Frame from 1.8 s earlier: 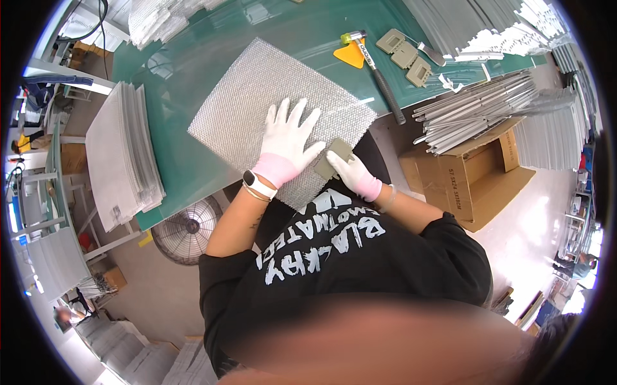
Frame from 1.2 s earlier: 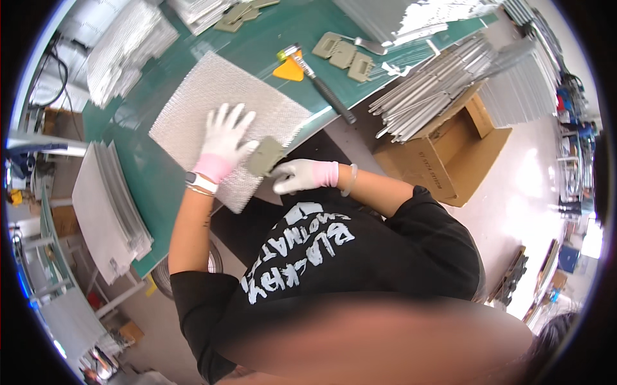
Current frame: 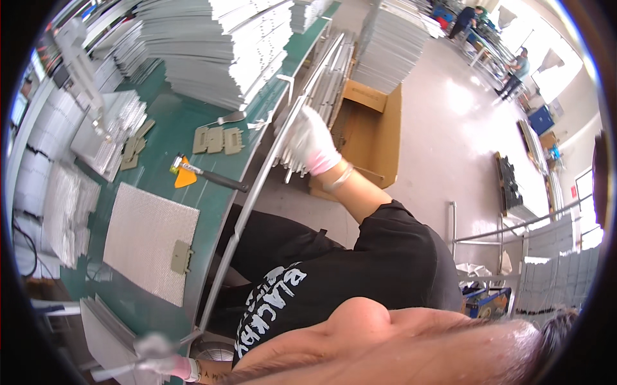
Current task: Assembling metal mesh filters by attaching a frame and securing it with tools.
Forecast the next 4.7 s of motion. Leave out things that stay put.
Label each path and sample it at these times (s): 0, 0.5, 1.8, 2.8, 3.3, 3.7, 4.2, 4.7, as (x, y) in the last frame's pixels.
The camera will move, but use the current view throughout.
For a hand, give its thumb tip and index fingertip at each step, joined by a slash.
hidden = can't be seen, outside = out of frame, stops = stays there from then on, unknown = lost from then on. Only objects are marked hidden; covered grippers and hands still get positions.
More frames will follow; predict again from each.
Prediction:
silver metal mesh sheet: (149, 241) (149, 241) (149, 241) (149, 241) (124, 259) (94, 260) (25, 215) (84, 227)
olive plastic handle plate: (181, 257) (181, 257) (181, 257) (181, 257) (161, 281) (163, 300) (83, 271) (136, 262)
bent aluminium frame strip: (253, 197) (219, 216) (212, 237) (218, 231) (214, 240) (203, 247) (140, 223) (148, 184)
left hand: (141, 364)/(158, 346) (193, 336)/(220, 328) (191, 240)/(179, 237) (173, 256)/(178, 237) (158, 323)/(146, 314) (160, 354)/(143, 349) (83, 316)/(73, 313) (133, 299)/(125, 297)
right hand: (292, 109)/(286, 119) (137, 161)/(136, 174) (202, 236)/(186, 222) (159, 240)/(166, 235) (159, 229)/(149, 227) (170, 226)/(153, 214) (99, 189)/(116, 182) (149, 210)/(143, 205)

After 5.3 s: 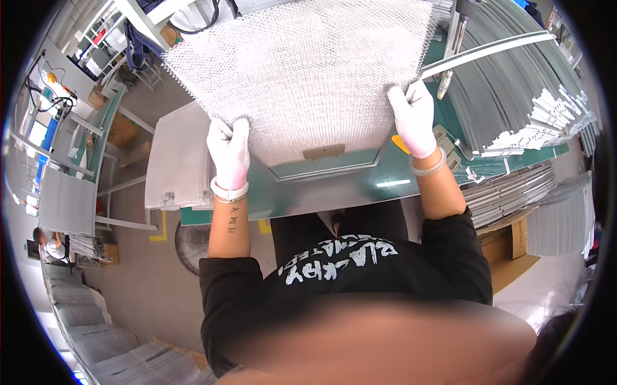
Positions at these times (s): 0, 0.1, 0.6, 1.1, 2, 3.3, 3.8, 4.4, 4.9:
silver metal mesh sheet: (313, 85) (312, 93) (313, 97) (306, 94) (315, 126) (335, 208) (346, 238) (325, 144) (349, 235)
olive plastic handle plate: (324, 151) (325, 155) (327, 156) (326, 155) (324, 160) hidden hidden (315, 140) (319, 168)
bent aluminium frame strip: (394, 127) (396, 130) (397, 133) (394, 127) (394, 118) (401, 151) (403, 182) (383, 117) (396, 175)
left hand: (240, 120)/(235, 122) (243, 128)/(239, 123) (243, 136)/(239, 123) (226, 118)/(226, 107) (263, 151)/(248, 132) (240, 231)/(279, 216) (357, 183)/(365, 164) (232, 153)/(228, 149) (290, 218)/(304, 199)
right hand: (386, 84)/(402, 100) (388, 93)/(403, 108) (388, 99)/(392, 102) (383, 85)/(386, 81) (372, 127)/(377, 104) (422, 172)/(413, 170) (431, 222)/(426, 207) (387, 97)/(377, 95) (437, 214)/(419, 205)

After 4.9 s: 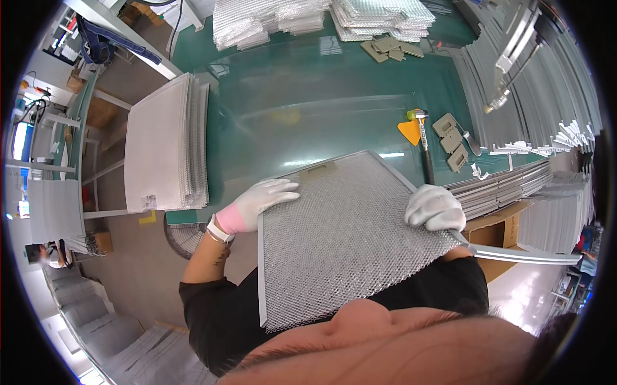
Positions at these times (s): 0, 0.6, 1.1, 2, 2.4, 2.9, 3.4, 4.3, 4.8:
silver metal mesh sheet: (347, 236) (329, 150) (305, 111) (330, 213) (328, 212) (330, 215) (325, 204) (317, 124) (304, 142)
olive plastic handle plate: (317, 170) (315, 164) (313, 158) (303, 151) (306, 150) (305, 155) (308, 150) (313, 176) (303, 177)
bent aluminium frame strip: (407, 184) (443, 124) (400, 117) (395, 161) (399, 163) (397, 161) (400, 156) (412, 136) (399, 147)
left hand: (283, 217)/(298, 196) (244, 193)/(243, 170) (216, 123)/(205, 105) (275, 238)/(284, 230) (248, 156)/(252, 152) (257, 164)/(261, 160) (264, 162)/(276, 152) (242, 123)/(233, 102) (214, 149)/(207, 133)
right hand: (449, 246)/(431, 230) (424, 109)/(423, 118) (394, 66)/(415, 92) (434, 213)/(428, 202) (426, 214)/(429, 200) (428, 220)/(423, 199) (424, 194)/(425, 178) (432, 81)/(429, 77) (411, 101)/(412, 93)

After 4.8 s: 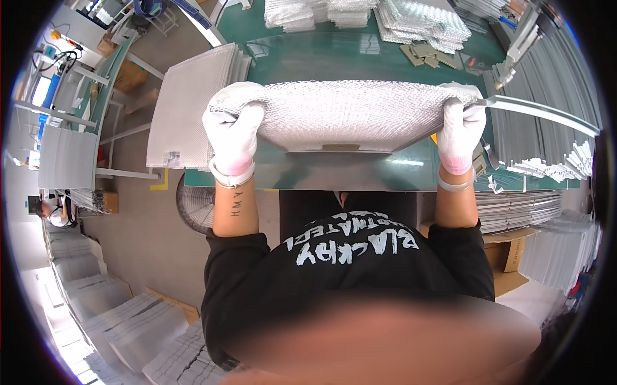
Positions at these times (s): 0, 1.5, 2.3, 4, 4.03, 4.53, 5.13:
silver metal mesh sheet: (347, 116) (372, 193) (363, 215) (360, 222) (360, 222) (352, 211) (353, 117)
olive plastic handle plate: (340, 147) (365, 144) (357, 155) hidden hidden (348, 155) (348, 142)
bent aluminium frame strip: (431, 133) (447, 190) (443, 202) (445, 211) (444, 211) (438, 205) (439, 128)
orange plastic scraper: (434, 139) (446, 127) (421, 94) (298, 162) (297, 162) (351, 126) (401, 132)
left hand: (259, 108)/(255, 92) (225, 214)/(271, 213) (258, 261)/(294, 254) (231, 260)/(286, 248) (232, 259)/(286, 247) (226, 254)/(278, 234) (271, 122)/(268, 102)
right hand: (443, 98)/(445, 90) (457, 131)/(447, 118) (419, 96)/(420, 91) (321, 168)/(319, 169) (319, 166)/(317, 167) (357, 122)/(351, 115) (453, 104)/(448, 97)

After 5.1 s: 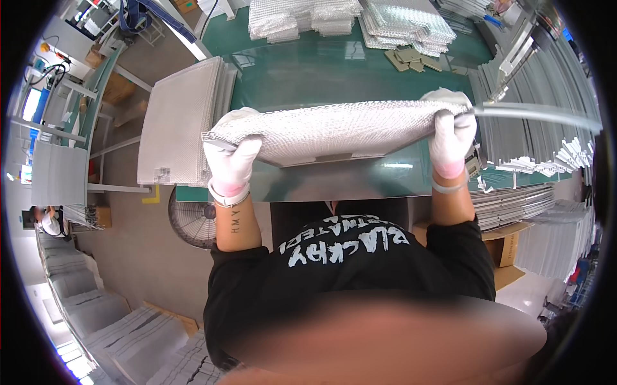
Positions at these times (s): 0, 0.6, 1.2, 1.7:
silver metal mesh sheet: (337, 132) (334, 124) (334, 132) (320, 156)
olive plastic handle plate: (334, 157) (342, 167) (340, 174) (333, 181)
bent aluminium frame strip: (424, 139) (422, 126) (422, 145) (407, 155)
orange plastic scraper: (388, 141) (453, 152) stops
left hand: (257, 139)/(254, 119) (247, 119)/(241, 102) (252, 119)/(249, 104) (258, 139)/(246, 120)
right hand: (438, 113)/(433, 106) (425, 93)/(449, 34) (436, 109)/(401, 78) (361, 124)/(327, 106)

